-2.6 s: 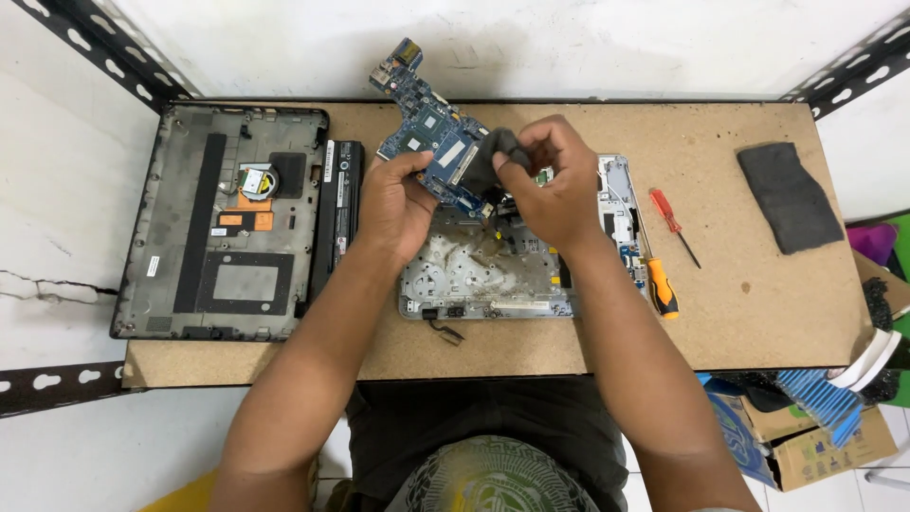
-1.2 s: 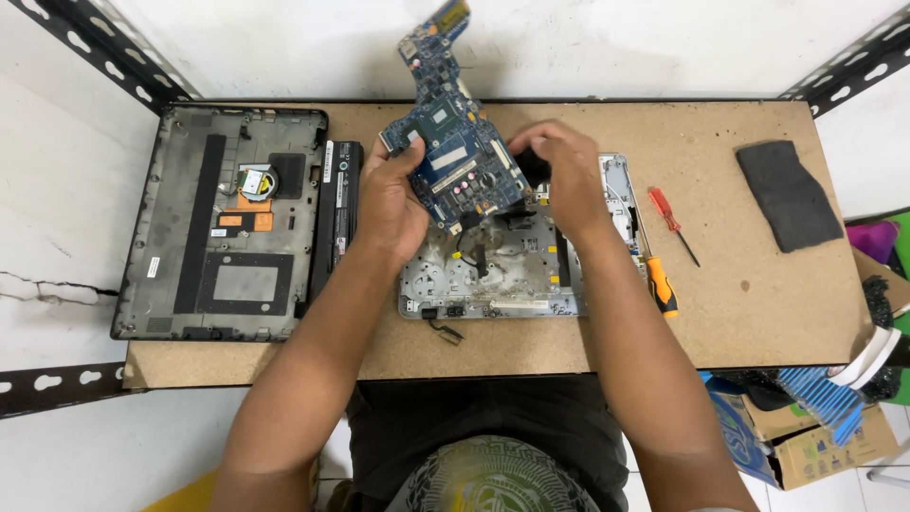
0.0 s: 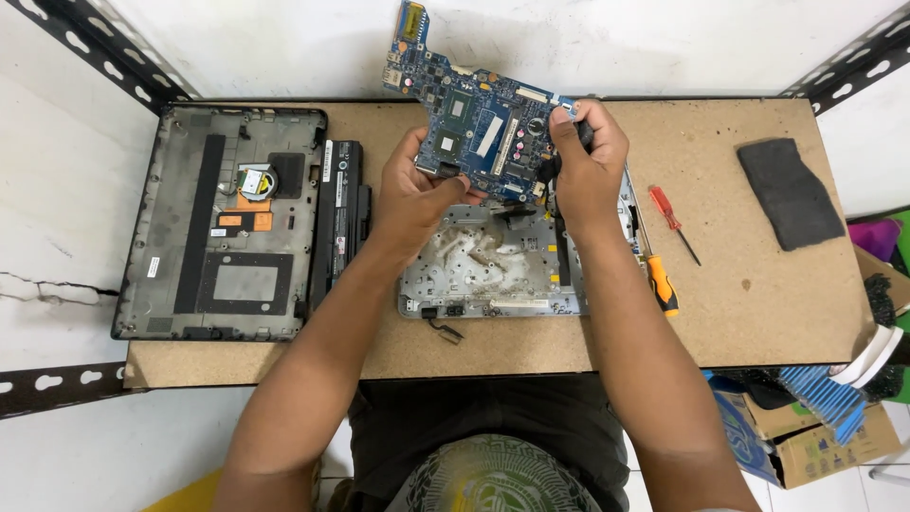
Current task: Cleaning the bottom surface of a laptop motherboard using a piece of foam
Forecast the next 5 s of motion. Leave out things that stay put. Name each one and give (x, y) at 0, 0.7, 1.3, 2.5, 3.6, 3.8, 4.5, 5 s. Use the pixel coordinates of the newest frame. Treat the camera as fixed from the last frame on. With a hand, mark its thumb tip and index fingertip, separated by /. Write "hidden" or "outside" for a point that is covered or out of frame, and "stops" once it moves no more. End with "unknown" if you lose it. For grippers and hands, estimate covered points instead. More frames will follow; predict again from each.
blue laptop motherboard: (481, 131) (485, 147) (482, 151) (465, 162) (464, 172) (465, 172) (470, 174) (473, 174)
dark grey foam piece: (580, 138) (587, 137) (583, 138) (566, 141) (563, 149) (567, 147) stops
left hand: (466, 183)/(454, 140) (441, 144)/(431, 138) (423, 133)/(416, 146) (427, 132)/(403, 160) (397, 117)/(405, 124) stops
right hand: (560, 105)/(564, 138) (566, 108)/(575, 131) (562, 109)/(569, 137) (532, 132)/(532, 139) (528, 136)/(534, 152) (532, 135)/(538, 150) (536, 133)/(538, 145) (539, 134)/(541, 145)

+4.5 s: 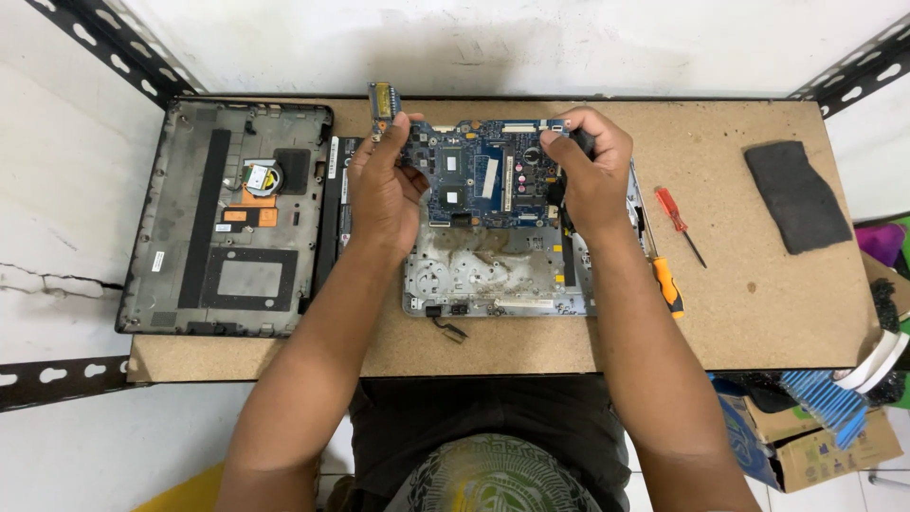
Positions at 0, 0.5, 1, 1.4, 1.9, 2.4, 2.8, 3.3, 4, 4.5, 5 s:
blue laptop motherboard: (478, 172) (480, 172) (462, 163) (455, 152) (451, 141) (467, 140) (476, 162) (481, 200) (480, 203) (477, 208) (498, 178)
dark grey foam piece: (579, 146) (582, 144) (565, 173) (587, 154) (586, 141) (611, 127) (582, 154) (585, 169) (586, 177) (595, 197) (613, 149)
left hand: (405, 119)/(415, 118) (406, 121)/(416, 119) (383, 120)/(398, 122) (371, 116)/(382, 118) (367, 115)/(377, 120) (384, 115)/(381, 129) (397, 117)/(404, 108) (424, 126)/(425, 132) (429, 131)/(427, 132) (435, 135)/(428, 133) (447, 140)/(450, 124)
right hand: (545, 132)/(547, 144) (548, 133)/(549, 144) (562, 109)/(543, 135) (608, 92)/(565, 117) (599, 100)/(569, 100) (622, 104)/(641, 92) (577, 115)/(567, 109) (552, 161)/(538, 135) (562, 167)/(536, 142) (596, 239)/(568, 182) (590, 154)/(584, 138)

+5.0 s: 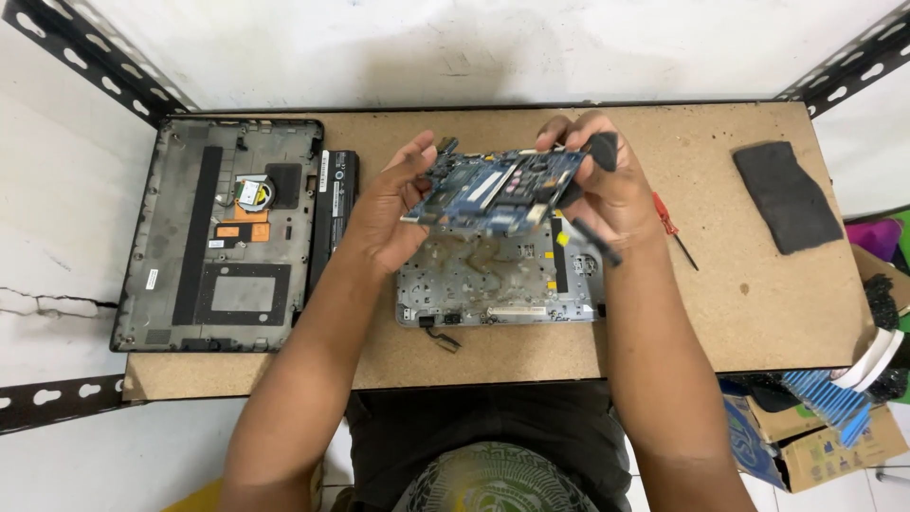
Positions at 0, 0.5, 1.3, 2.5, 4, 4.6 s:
blue laptop motherboard: (486, 188) (536, 127) (490, 150) (468, 141) stops
dark grey foam piece: (597, 156) (597, 150) (576, 166) (538, 152) (541, 135) (582, 119)
left hand: (434, 152)/(438, 135) (448, 162)/(474, 159) (470, 188)/(466, 199) (469, 168)/(464, 167) (467, 172)/(460, 167) (472, 179)/(466, 162)
right hand: (575, 162)/(569, 146) (632, 93)/(609, 108) (569, 107)/(579, 124) (536, 125)/(544, 130) (518, 140)/(553, 117) (564, 110)/(573, 123)

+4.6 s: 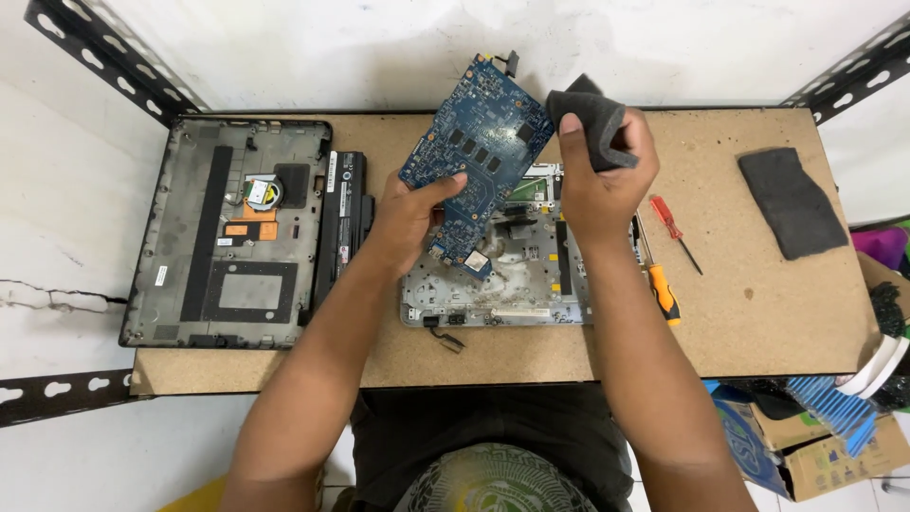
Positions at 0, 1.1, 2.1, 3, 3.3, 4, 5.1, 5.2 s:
dark grey foam piece: (589, 122) (548, 147) (531, 165) (536, 165) (545, 158) (524, 174) (573, 159) (578, 159)
left hand: (479, 180)/(473, 163) (466, 164)/(460, 155) (474, 164)/(464, 146) (471, 167)/(460, 150) (476, 175)/(463, 155) (477, 175)/(467, 154) (456, 149)/(456, 161) (457, 149)/(457, 160)
right hand: (571, 113)/(580, 126) (520, 148)/(530, 132) (501, 168)/(512, 159) (503, 162)/(518, 155) (516, 148)/(531, 143) (491, 171)/(504, 165) (552, 151)/(550, 154) (552, 157)/(550, 157)

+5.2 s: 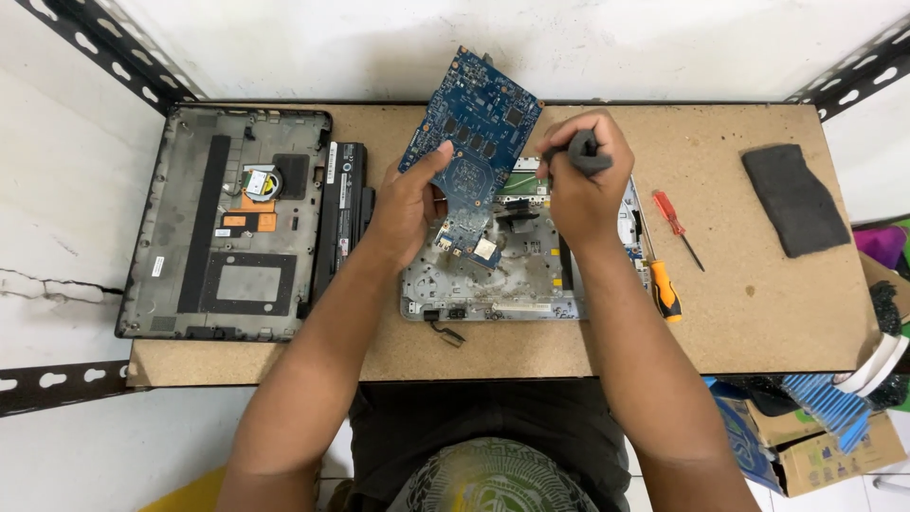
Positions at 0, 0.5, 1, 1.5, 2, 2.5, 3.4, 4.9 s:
blue laptop motherboard: (472, 141) (471, 141) (471, 141) (471, 142) (467, 138) (467, 140) (481, 114) (453, 115)
dark grey foam piece: (583, 152) (578, 151) (568, 149) (582, 153) (582, 155) (574, 159) (579, 158) (522, 138)
left hand: (461, 140)/(460, 152) (456, 141)/(458, 148) (457, 143)/(457, 143) (454, 143)/(456, 139) (463, 148)/(457, 149) (472, 167)/(461, 155) (467, 132)/(473, 140) (438, 112)/(455, 153)
right hand: (556, 150)/(555, 150) (548, 130)/(544, 123) (564, 128)/(547, 129) (565, 152)/(572, 110) (571, 154)/(582, 122) (566, 154)/(576, 131) (561, 164)/(580, 165) (515, 132)/(527, 143)

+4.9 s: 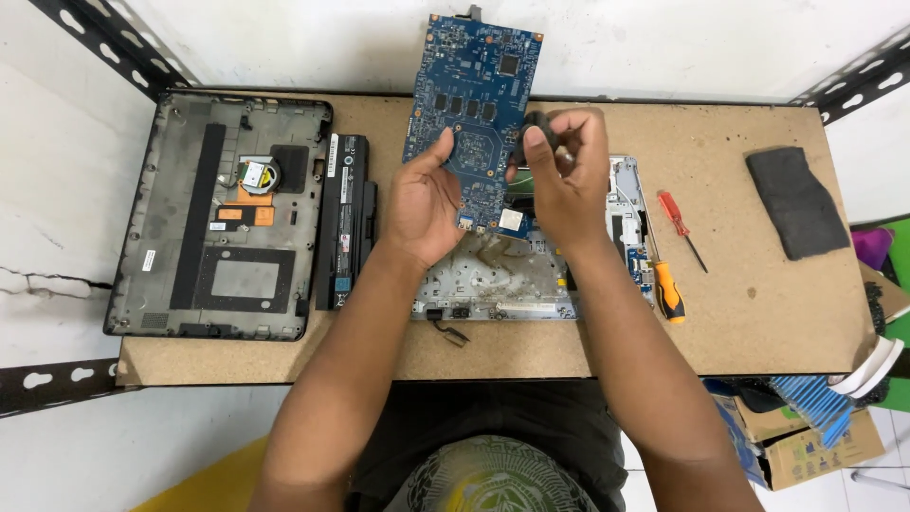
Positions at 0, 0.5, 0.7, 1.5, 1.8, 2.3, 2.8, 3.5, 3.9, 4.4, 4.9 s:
blue laptop motherboard: (468, 111) (470, 111) (477, 115) (496, 122) (496, 122) (497, 122) (504, 128) (511, 138) (517, 139) (515, 141) (510, 142)
dark grey foam piece: (537, 137) (556, 125) (574, 119) (568, 152) (603, 119) (605, 143) (594, 133) (590, 129) (593, 128) (607, 133) (619, 132)
left hand: (452, 107)/(469, 151) (458, 114)/(496, 150) (450, 125)/(502, 126) (418, 135)/(469, 153) (421, 129)/(495, 144) (421, 119)/(499, 138) (435, 122)/(506, 137) (449, 128)/(520, 141) (461, 134)/(524, 142) (450, 126)/(527, 125) (442, 128)/(512, 126)
right hand: (532, 131)/(541, 142) (541, 136)/(553, 113) (572, 123)/(579, 98) (551, 152)/(544, 136) (599, 129)/(624, 71) (599, 133)/(583, 134) (573, 120)/(587, 108) (570, 119)/(588, 97) (578, 118)/(593, 96) (589, 119)/(608, 95) (609, 134)/(622, 100)

